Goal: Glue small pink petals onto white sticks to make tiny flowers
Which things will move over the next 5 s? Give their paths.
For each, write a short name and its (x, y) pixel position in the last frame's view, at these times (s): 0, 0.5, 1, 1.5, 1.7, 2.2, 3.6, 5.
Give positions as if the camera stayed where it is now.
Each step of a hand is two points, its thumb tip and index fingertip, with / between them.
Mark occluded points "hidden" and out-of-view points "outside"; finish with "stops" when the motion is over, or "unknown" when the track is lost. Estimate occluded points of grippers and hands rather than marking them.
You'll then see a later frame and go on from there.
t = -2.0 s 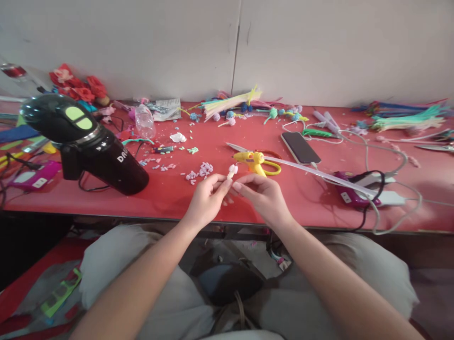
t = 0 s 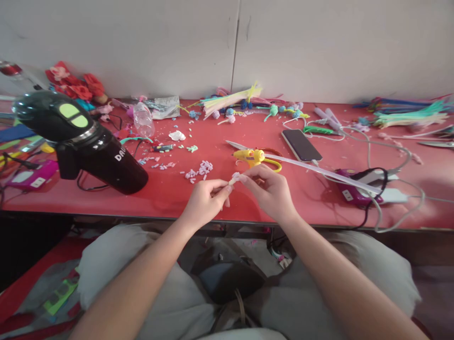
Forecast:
left hand: (234, 187)/(235, 196) (235, 187)/(236, 198) (235, 183)/(237, 187) (239, 187)/(240, 190) (239, 183)/(241, 193) (236, 178)/(234, 193) (239, 181)/(239, 195) (236, 180)/(234, 188)
right hand: (240, 176)/(241, 181) (243, 174)/(244, 180) (243, 178)/(243, 178) (234, 184)/(239, 187) (234, 184)/(239, 187) (238, 187)/(237, 180) (247, 177)/(254, 182) (246, 187)/(244, 177)

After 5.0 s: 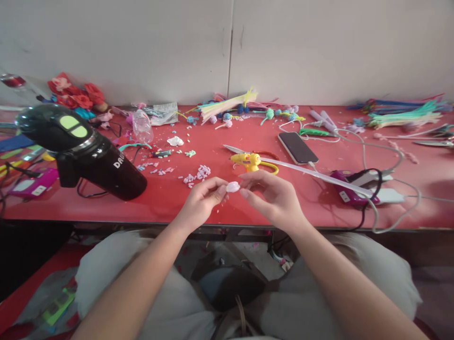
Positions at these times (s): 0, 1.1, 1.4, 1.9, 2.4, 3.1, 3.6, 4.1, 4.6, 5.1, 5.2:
left hand: (232, 185)/(231, 193) (230, 182)/(221, 202) (230, 180)/(222, 201) (231, 181)/(224, 202) (231, 182)/(230, 203) (232, 183)/(231, 203) (231, 184)/(229, 200) (232, 188)/(230, 193) stops
right hand: (242, 191)/(240, 181) (242, 189)/(234, 181) (242, 189)/(234, 181) (242, 187)/(237, 183) (241, 186)/(241, 187) (239, 186)/(239, 190) (245, 180)/(242, 188) (241, 194)/(234, 186) (236, 188)/(234, 191) (236, 188)/(234, 191) (238, 185)/(234, 187)

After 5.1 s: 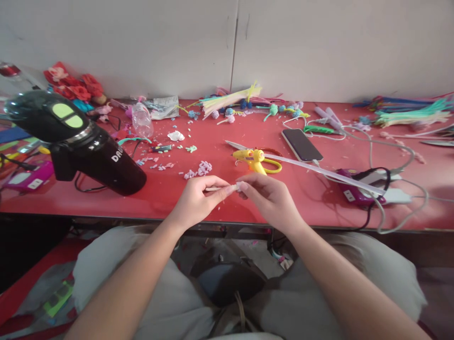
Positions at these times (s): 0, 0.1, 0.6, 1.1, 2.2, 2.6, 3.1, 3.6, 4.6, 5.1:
small pink flower on a white stick: (236, 187) (236, 186) (235, 184) (227, 177) (235, 183) (233, 182) (209, 159) (237, 176) (197, 151) (198, 162)
left hand: (237, 187)/(234, 191) (237, 187)/(234, 191) (234, 185)/(231, 187) (224, 176)/(221, 178) (229, 180)/(227, 190) (225, 175)/(224, 190) (213, 156)/(205, 183) (236, 169)/(229, 195) (201, 159)/(192, 180) (205, 163)/(190, 186)
right hand: (239, 184)/(237, 187) (241, 182)/(236, 184) (251, 175)/(253, 195) (247, 183)/(251, 189) (237, 190)/(238, 184) (255, 175)/(255, 189) (247, 181)/(253, 192) (233, 186)/(233, 189) (228, 189)/(221, 177) (246, 161)/(241, 174)

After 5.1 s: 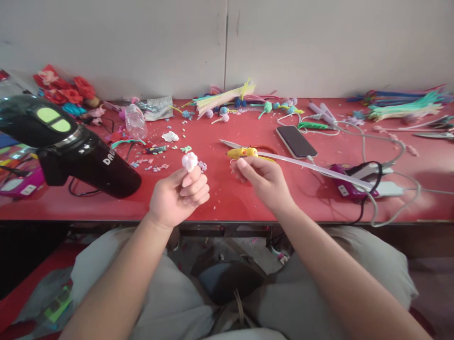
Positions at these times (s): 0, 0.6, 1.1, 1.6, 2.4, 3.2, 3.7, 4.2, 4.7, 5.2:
small pink flower on a white stick: (189, 162) (185, 151) (218, 164) (221, 161) (211, 156) (233, 169) (218, 159) (186, 141) (212, 157) (217, 160)
left hand: (196, 163)/(182, 187) (186, 159)/(180, 178) (212, 160)/(212, 189) (214, 158)/(221, 179) (213, 166)/(214, 170) (232, 179)/(233, 184) (221, 171)/(223, 175) (193, 153)/(195, 157) (215, 167)/(215, 173) (219, 170)/(218, 176)
right hand: (238, 160)/(234, 173) (235, 177)/(231, 179) (218, 189)/(218, 184) (237, 173)/(237, 189) (236, 173)/(240, 179) (232, 177)/(232, 182) (247, 167)/(252, 188) (236, 179)/(240, 185) (236, 190)/(232, 194) (233, 186)/(241, 204)

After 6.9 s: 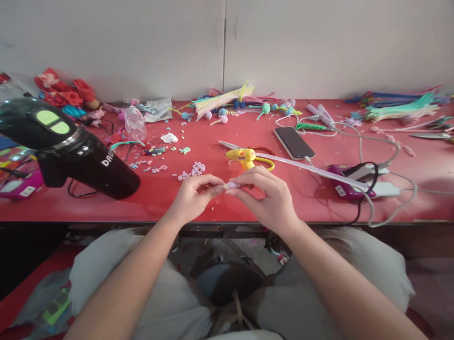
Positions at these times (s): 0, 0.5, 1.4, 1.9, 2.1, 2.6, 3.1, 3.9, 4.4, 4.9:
small pink flower on a white stick: (230, 187) (230, 189) (235, 189) (238, 188) (220, 163) (205, 158) (208, 163) (210, 174) stops
yellow hot glue gun: (245, 157) (245, 157) (245, 157) (245, 157) (245, 157) (245, 160) (245, 160) (248, 182) stops
left hand: (231, 187)/(226, 189) (232, 190)/(230, 194) (233, 191)/(228, 204) (234, 188)/(227, 202) (216, 169)/(216, 180) (206, 167)/(205, 173) (204, 171)/(205, 178) (208, 180)/(207, 187) stops
right hand: (228, 191)/(229, 185) (226, 202)/(225, 182) (227, 202)/(232, 186) (229, 196)/(236, 181) (242, 178)/(247, 185) (258, 180)/(264, 187) (237, 172)/(245, 170) (234, 189)/(241, 198) (233, 189)/(240, 198) (232, 190)/(231, 191)

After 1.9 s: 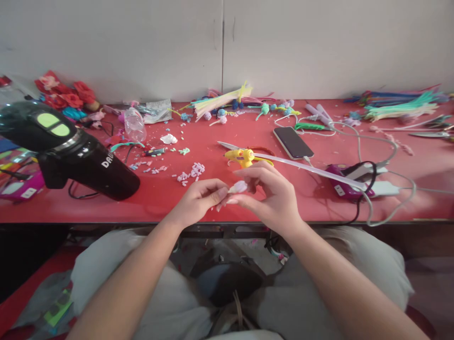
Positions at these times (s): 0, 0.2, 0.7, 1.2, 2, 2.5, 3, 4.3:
small pink flower on a white stick: (236, 188) (218, 163) (204, 158) (207, 164) (210, 175) (210, 176) (211, 177) (194, 165)
yellow hot glue gun: (244, 157) (244, 157) (244, 160) (244, 160) (247, 182) (246, 182) (246, 183) (250, 165)
left hand: (232, 189)/(225, 202) (215, 170)/(215, 180) (205, 167)/(204, 174) (203, 172)/(205, 178) (207, 180)/(206, 187) (209, 180)/(207, 188) (210, 181)/(207, 189) (192, 172)/(193, 178)
right hand: (228, 196)/(235, 181) (241, 178)/(246, 185) (257, 180)/(263, 187) (236, 172)/(244, 170) (233, 189)/(240, 198) (232, 189)/(240, 198) (231, 190)/(230, 192) (241, 175)/(246, 170)

